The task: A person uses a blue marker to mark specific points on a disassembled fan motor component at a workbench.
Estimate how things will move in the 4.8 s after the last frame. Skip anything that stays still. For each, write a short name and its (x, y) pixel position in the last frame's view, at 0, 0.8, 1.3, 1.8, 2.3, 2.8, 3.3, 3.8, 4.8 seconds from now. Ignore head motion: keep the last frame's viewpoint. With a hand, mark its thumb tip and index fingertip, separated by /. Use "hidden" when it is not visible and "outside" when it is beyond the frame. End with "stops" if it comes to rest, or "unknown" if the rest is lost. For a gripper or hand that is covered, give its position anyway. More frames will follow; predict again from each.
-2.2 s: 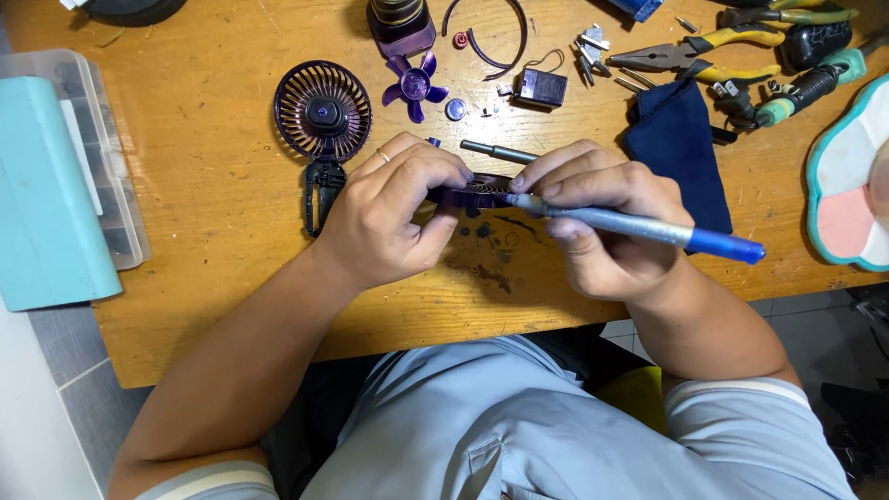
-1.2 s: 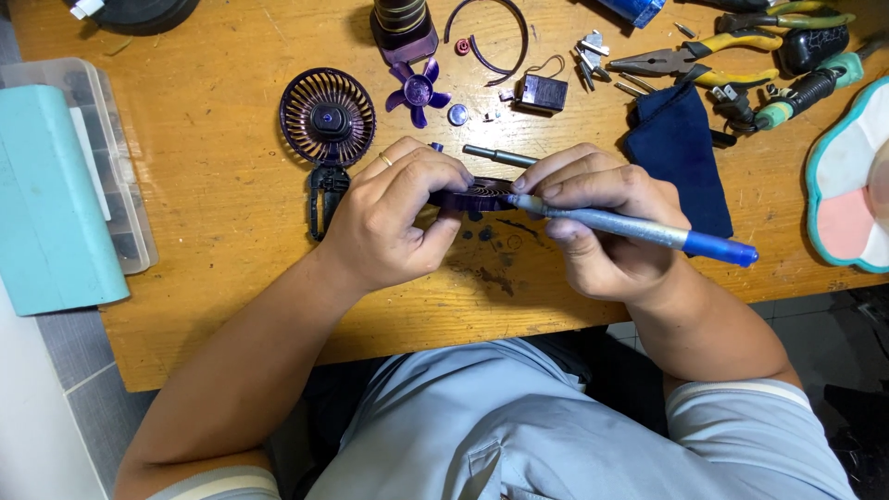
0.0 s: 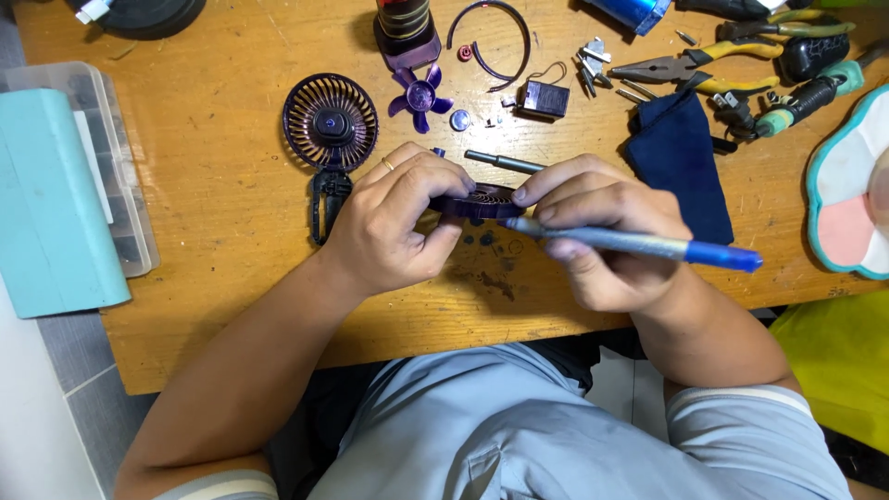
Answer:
right hand: (552, 241)/(548, 226) (551, 235)/(552, 213) (546, 241)/(547, 224) (549, 235)/(551, 214) (554, 245)/(553, 227) (555, 235)/(556, 213) (563, 247)/(558, 229) (571, 239)/(566, 216) (573, 241)/(569, 216)

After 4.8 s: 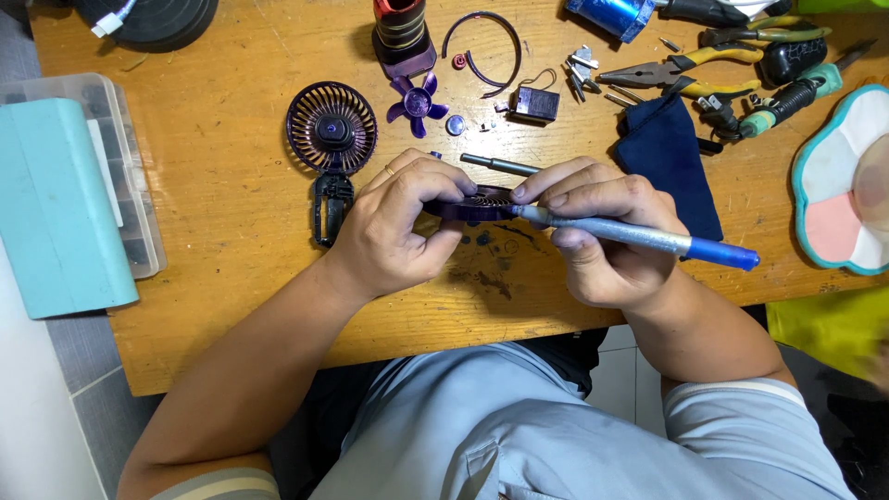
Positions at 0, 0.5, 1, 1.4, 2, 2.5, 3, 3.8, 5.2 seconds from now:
blue and silver marker: (635, 235) (624, 248) (626, 249) (631, 245) (624, 256) (633, 247) (629, 245) (625, 252) (623, 258)
right hand: (564, 234)/(560, 211) (549, 243)/(549, 224) (550, 247)/(549, 228) (557, 239)/(553, 215) (547, 252)/(546, 238) (558, 241)/(558, 217) (557, 243)/(555, 218) (556, 245)/(554, 222) (548, 252)/(547, 227)

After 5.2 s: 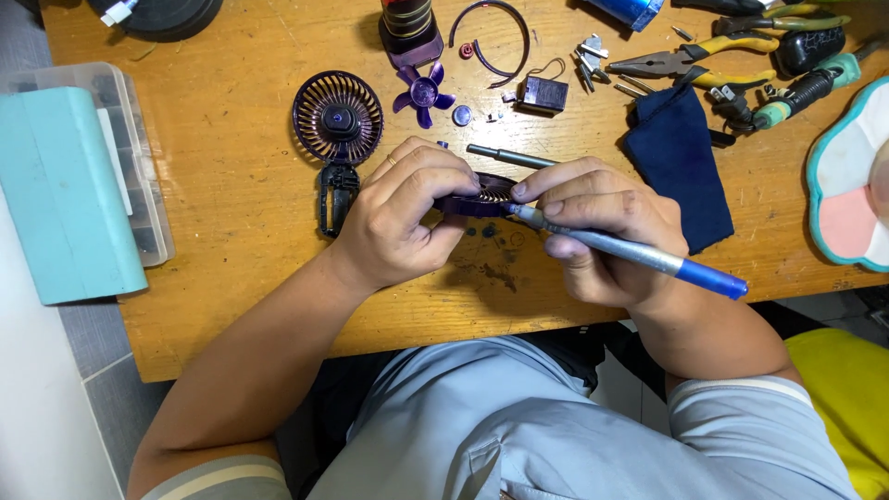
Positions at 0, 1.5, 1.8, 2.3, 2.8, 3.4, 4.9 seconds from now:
left hand: (449, 197)/(471, 187) (447, 198)/(469, 186) (450, 198)/(469, 186) (451, 197)/(467, 186) (455, 199)/(470, 188) (448, 203)/(467, 189) (472, 197)/(467, 191)
right hand: (552, 243)/(551, 219) (560, 238)/(560, 217) (551, 251)/(550, 240) (557, 247)/(555, 228) (568, 237)/(564, 213) (562, 252)/(555, 234) (566, 253)/(564, 228)

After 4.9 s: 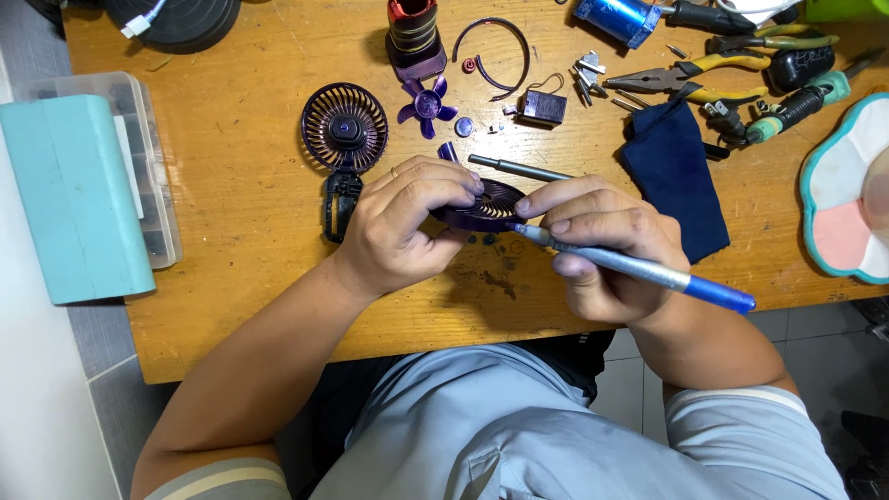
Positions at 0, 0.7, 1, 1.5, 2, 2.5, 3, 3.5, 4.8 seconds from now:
right hand: (563, 259)/(561, 235) (551, 273)/(549, 256) (559, 267)/(560, 245) (558, 260)/(557, 238) (554, 266)/(554, 238) (556, 258)/(555, 234) (557, 257)/(557, 233) (564, 254)/(562, 227) (549, 265)/(550, 245)

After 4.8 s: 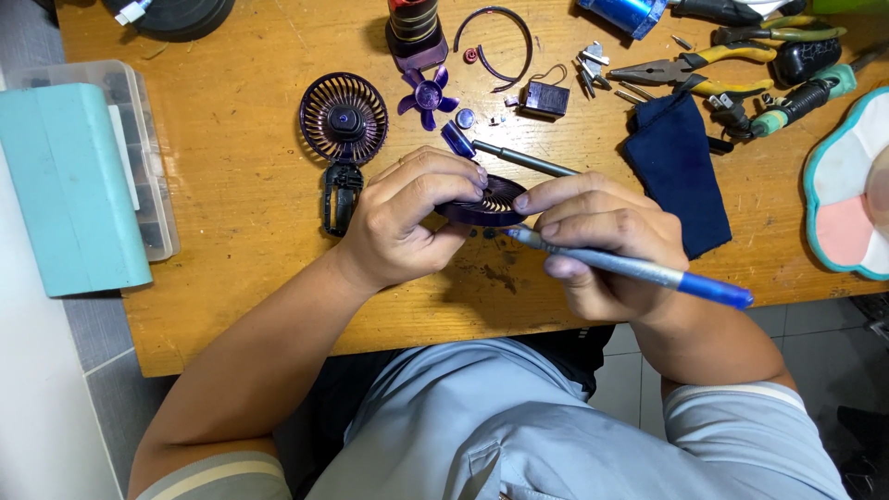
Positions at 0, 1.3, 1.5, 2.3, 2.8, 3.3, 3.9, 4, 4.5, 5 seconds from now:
right hand: (551, 258)/(552, 238) (551, 265)/(552, 245) (557, 255)/(555, 230) (567, 249)/(565, 224) (560, 250)/(560, 226) (560, 250)/(560, 229) (560, 248)/(560, 227) (551, 257)/(552, 240) (560, 254)/(559, 237) (559, 254)/(559, 230)

